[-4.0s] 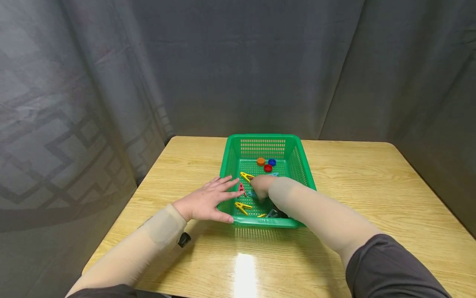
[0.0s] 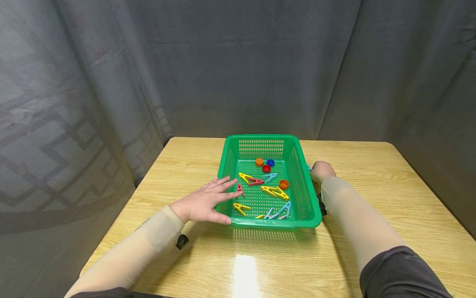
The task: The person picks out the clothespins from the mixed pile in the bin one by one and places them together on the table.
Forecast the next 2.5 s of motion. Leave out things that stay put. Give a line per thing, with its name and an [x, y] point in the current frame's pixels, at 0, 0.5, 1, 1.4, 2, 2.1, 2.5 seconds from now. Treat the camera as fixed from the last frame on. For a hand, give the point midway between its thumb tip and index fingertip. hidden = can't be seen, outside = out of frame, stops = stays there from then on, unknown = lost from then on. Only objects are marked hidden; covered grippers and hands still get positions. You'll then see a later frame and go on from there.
right hand: [319, 175] [318, 175] [316, 171] [318, 165] [324, 151] [323, 149] [320, 139]

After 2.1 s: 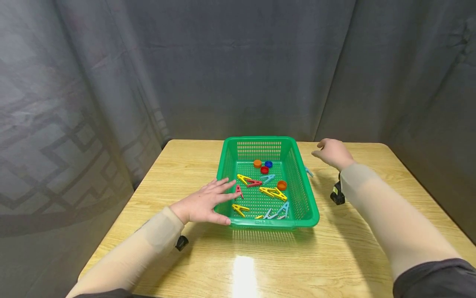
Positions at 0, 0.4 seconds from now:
right hand: [320, 150] [317, 140]

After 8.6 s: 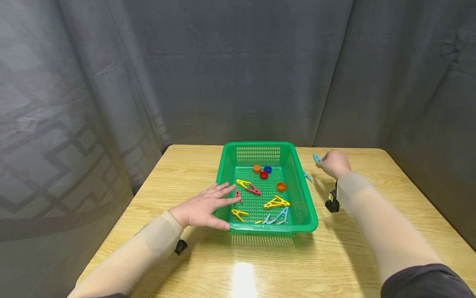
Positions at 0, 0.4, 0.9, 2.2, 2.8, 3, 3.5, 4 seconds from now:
light blue clothespin: [317, 159] [314, 167] [314, 172] [313, 176] stops
right hand: [326, 167] [324, 174] [321, 179] [320, 181] [321, 174] [319, 166] [314, 154] [304, 148]

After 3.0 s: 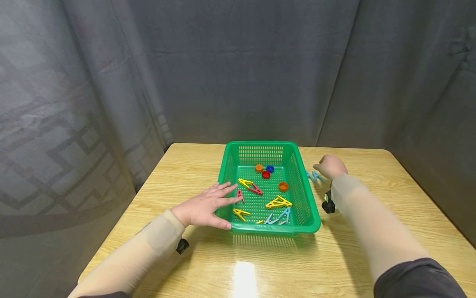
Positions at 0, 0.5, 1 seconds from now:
right hand: [322, 166] [318, 154] [307, 148]

